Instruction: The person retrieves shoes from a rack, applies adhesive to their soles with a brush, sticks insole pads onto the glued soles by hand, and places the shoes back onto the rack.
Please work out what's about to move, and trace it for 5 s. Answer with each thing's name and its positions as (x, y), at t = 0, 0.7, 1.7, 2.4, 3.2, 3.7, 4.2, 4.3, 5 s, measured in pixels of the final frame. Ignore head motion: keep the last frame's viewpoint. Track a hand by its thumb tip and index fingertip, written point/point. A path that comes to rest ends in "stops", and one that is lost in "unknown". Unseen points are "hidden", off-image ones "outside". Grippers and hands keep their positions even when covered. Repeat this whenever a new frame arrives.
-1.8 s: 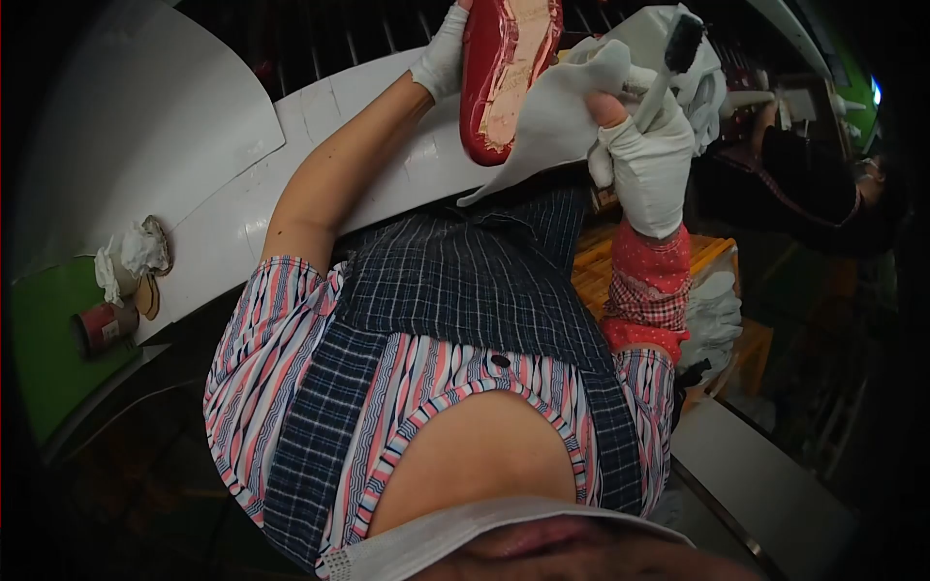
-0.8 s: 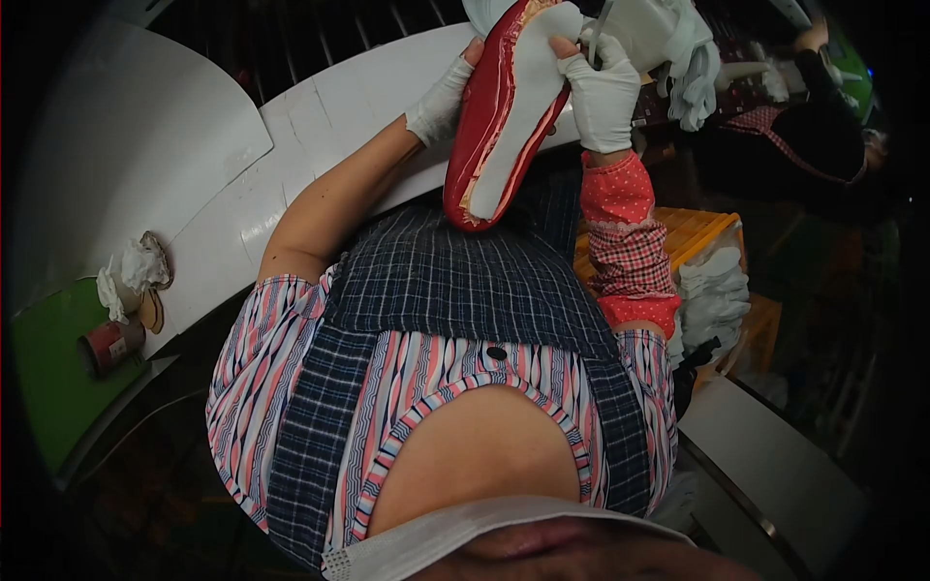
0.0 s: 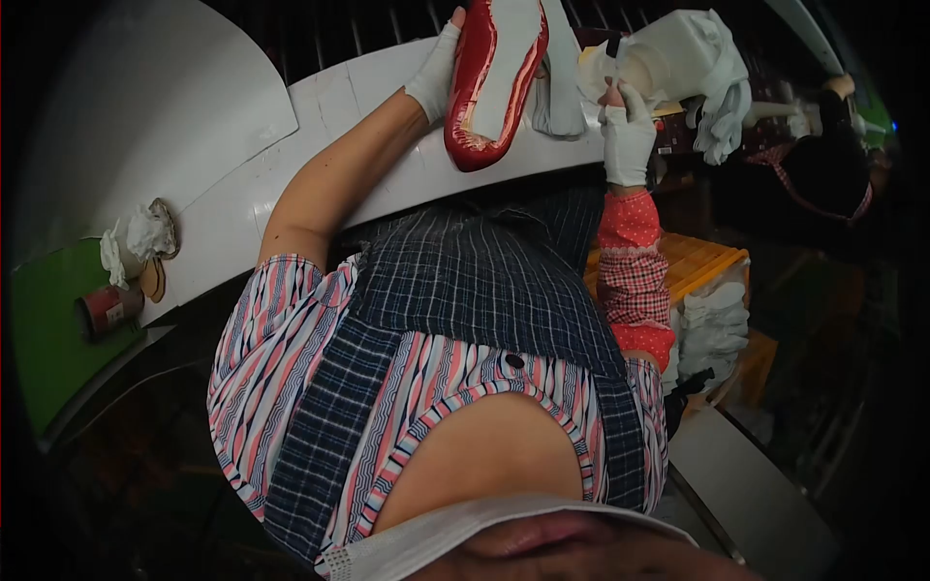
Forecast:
red shoe on a last: (494, 76) outside hidden hidden hidden hidden hidden hidden hidden
red shoe on a last: hidden hidden outside outside outside outside outside outside (414, 34)
glue brush with black bristles: (610, 73) (612, 83) (612, 78) (619, 78) (618, 82) (621, 80) (635, 72) (629, 70) (650, 90)
left hand: (469, 17)/(517, 39) outside outside outside outside outside outside outside (453, 93)/(426, 42)
right hand: (613, 92)/(607, 84) (610, 105)/(606, 99) (610, 105)/(616, 94) (608, 105)/(612, 99) (603, 110)/(608, 100) (609, 106)/(611, 98) (621, 100)/(617, 90) (613, 99)/(612, 91) (659, 123)/(663, 116)

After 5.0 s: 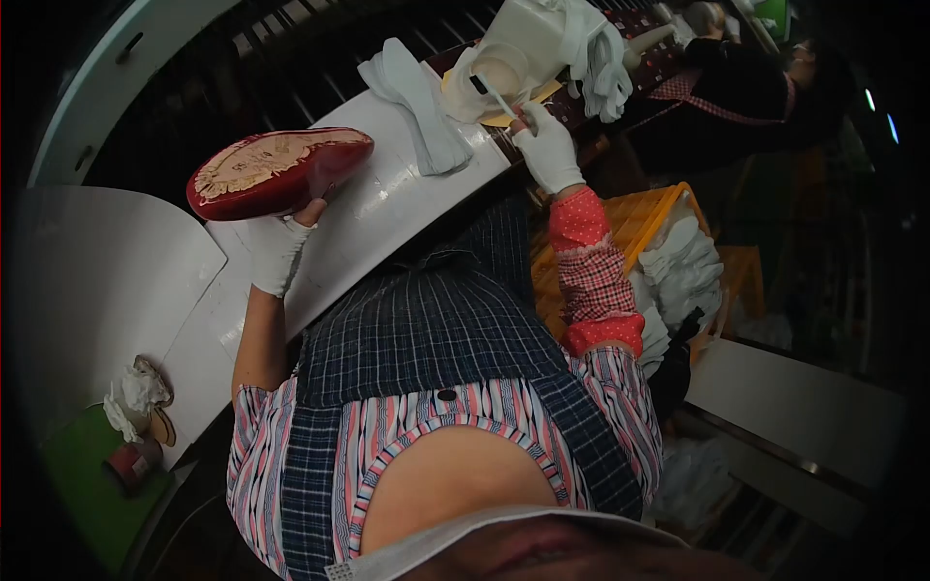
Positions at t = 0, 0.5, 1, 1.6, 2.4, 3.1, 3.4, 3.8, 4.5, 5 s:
red shoe on a last: (276, 171) (268, 206) (270, 235) (297, 208) (357, 221) (380, 218) (391, 216) (382, 216) (372, 210) (353, 187)
glue brush with black bristles: (497, 99) (509, 94) (498, 105) (498, 90) (415, 164) (413, 142) (419, 131) (412, 170) (412, 226) (372, 176)
left hand: (326, 199)/(294, 164) (319, 222)/(295, 195) (327, 244)/(301, 214) (355, 214)/(335, 189) (365, 210)/(336, 159) (400, 215)/(355, 166) (403, 215)/(362, 163) (380, 203)/(362, 156) (402, 209)/(354, 154) (396, 234)/(375, 169)
right hand: (517, 124)/(520, 113) (532, 110)/(532, 98) (521, 112)/(516, 97) (521, 106)/(510, 102) (437, 188)/(431, 173) (433, 157)/(427, 156) (436, 148)/(436, 136) (437, 193)/(430, 174) (441, 244)/(426, 225) (403, 203)/(384, 176)

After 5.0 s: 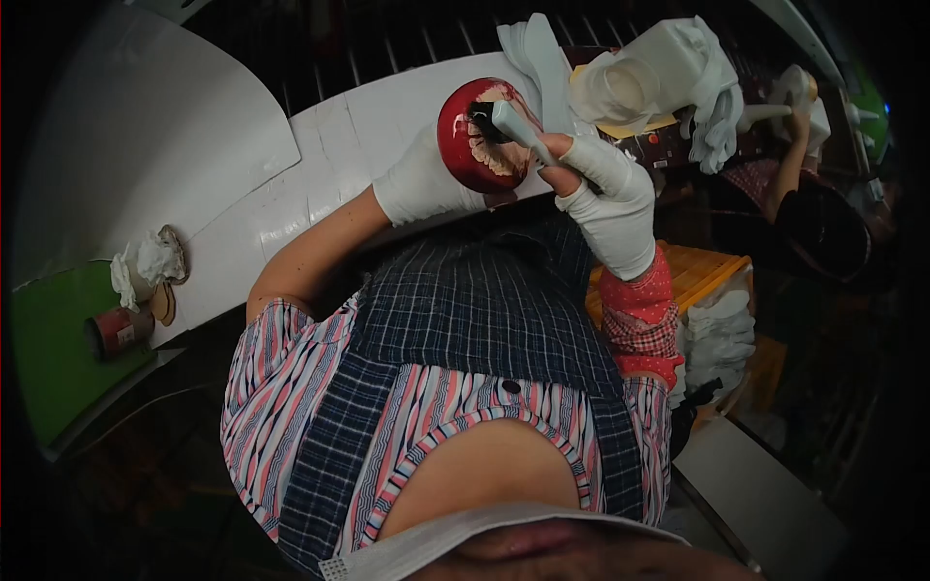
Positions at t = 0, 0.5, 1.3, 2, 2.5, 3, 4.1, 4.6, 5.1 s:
red shoe on a last: (485, 135) (502, 132) (505, 152) (485, 152) (503, 166) (512, 171) (483, 169) (480, 173) (474, 214)
glue brush with black bristles: (522, 134) (541, 84) (581, 61) (536, 193) (566, 115) (606, 82) (532, 168) (526, 192) (499, 210)
left hand: (506, 204)/(508, 128) (504, 206)/(516, 131) (475, 81)/(508, 94) (452, 78)/(484, 89) (495, 95)/(513, 100) (508, 106)/(521, 109) (462, 106)/(492, 124) (455, 110)/(490, 128) (480, 151)/(531, 183)
right hand: (543, 176)/(537, 140) (558, 133)/(556, 96) (603, 99)/(603, 79) (565, 220)/(550, 205) (588, 151)/(585, 128) (609, 103)/(609, 86) (559, 201)/(552, 177) (559, 225)/(549, 200) (542, 234)/(526, 204)

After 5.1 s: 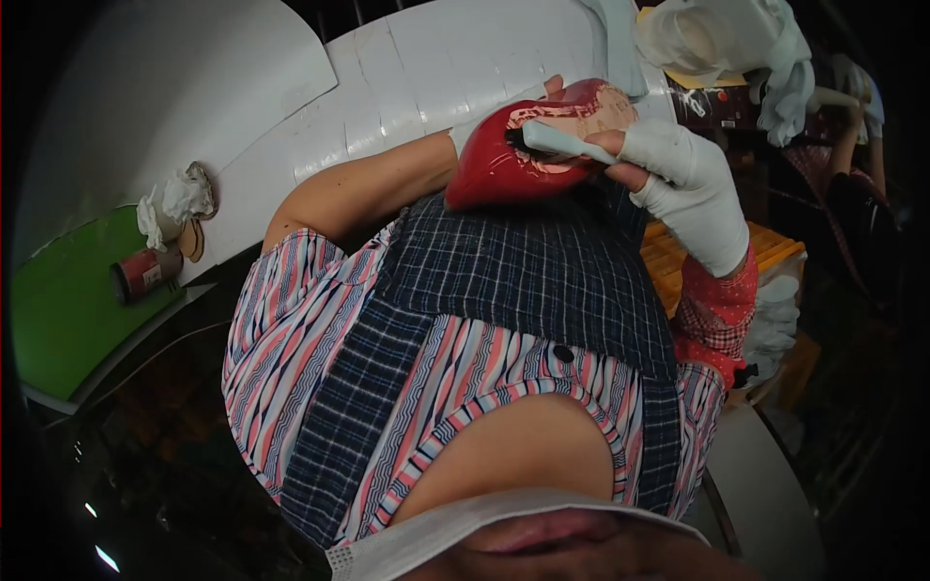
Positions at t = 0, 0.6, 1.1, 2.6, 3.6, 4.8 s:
red shoe on a last: (535, 145) (535, 162) (555, 97) (534, 0) hidden (598, 69)
white insole pad: (622, 44) (622, 44) hidden (664, 27) (734, 190) (634, 75)
glue brush with black bristles: (567, 144) (577, 180) (661, 61) outside (860, 204) (720, 15)
left hand: (545, 75)/(604, 118) (539, 97)/(581, 135) (563, 12)/(588, 57) outside unknown
right hand: (616, 180)/(600, 141) (625, 183)/(611, 155) (686, 100)/(684, 84) outside (751, 173)/(762, 135) (682, 20)/(681, 11)

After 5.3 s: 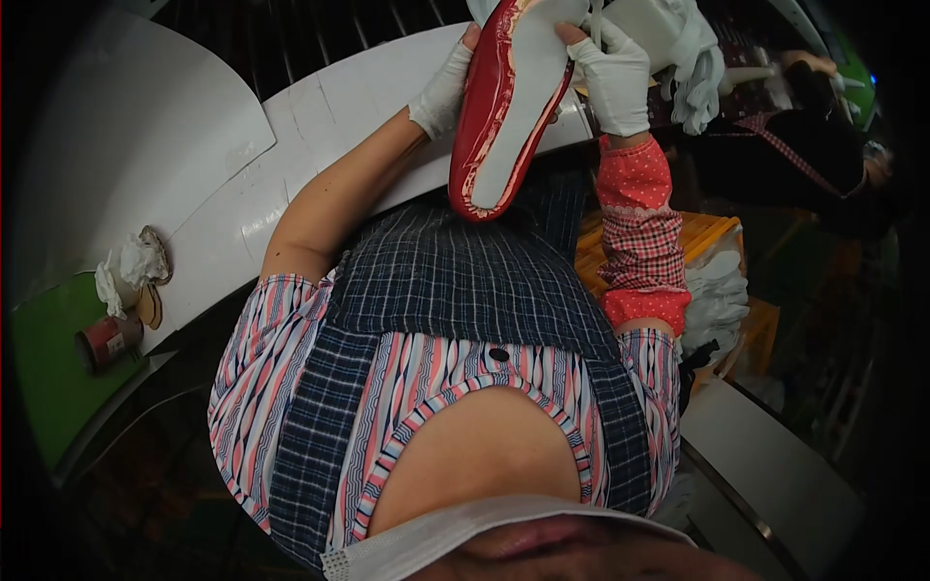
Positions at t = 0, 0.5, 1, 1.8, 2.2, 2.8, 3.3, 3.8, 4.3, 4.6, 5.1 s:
red shoe on a last: (506, 105) (493, 100) outside outside outside hidden hidden hidden hidden hidden hidden
red shoe on a last: hidden hidden hidden hidden hidden outside outside outside outside (308, 20) (342, 100)
white insole pad: (523, 99) (508, 88) outside hidden hidden hidden hidden hidden hidden hidden hidden
glue brush with black bristles: (596, 22) (617, 2) (600, 57) (589, 56) (595, 50) (578, 46) (580, 43) (581, 46) (580, 41) (574, 40) (604, 53)
left hand: (473, 33)/(514, 41) (465, 30)/(513, 53) outside outside outside outside outside outside outside (310, 31)/(285, 1) (407, 143)/(385, 82)
right hand: (568, 30)/(566, 22) (594, 25)/(592, 20) (592, 81)/(593, 73) (590, 84)/(596, 72) (592, 80)/(596, 69) (575, 84)/(588, 70) (577, 84)/(589, 68) (577, 84)/(587, 69) (575, 76)/(583, 65) (580, 72)/(579, 59) (624, 82)/(626, 72)

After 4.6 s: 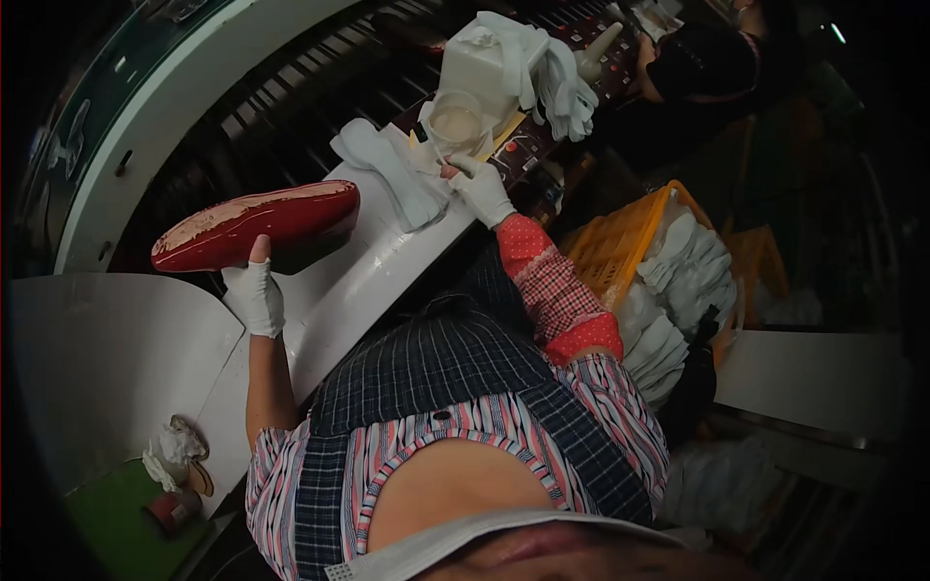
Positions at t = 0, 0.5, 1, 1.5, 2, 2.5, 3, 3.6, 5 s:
red shoe on a last: (259, 228) (303, 267) (290, 273) (315, 249) (359, 260) (362, 248) (380, 260) (373, 243) (346, 224)
glue brush with black bristles: (432, 148) (460, 142) (466, 141) (462, 135) (404, 200) (388, 205) (401, 183) (392, 224) (336, 185)
left hand: (262, 237)/(241, 217) (352, 279)/(325, 245) (340, 284)/(315, 256) (360, 259)/(341, 227) (360, 250)/(333, 221) (330, 223)/(359, 204) (380, 246)/(356, 215) (368, 225)/(357, 196) (367, 282)/(359, 219)
right hand: (446, 169)/(445, 159) (484, 154)/(484, 144) (494, 146)/(487, 139) (482, 150)/(472, 153) (421, 220)/(423, 209) (409, 218)/(406, 223) (417, 196)/(418, 192) (415, 238)/(407, 224) (364, 204)/(349, 182)

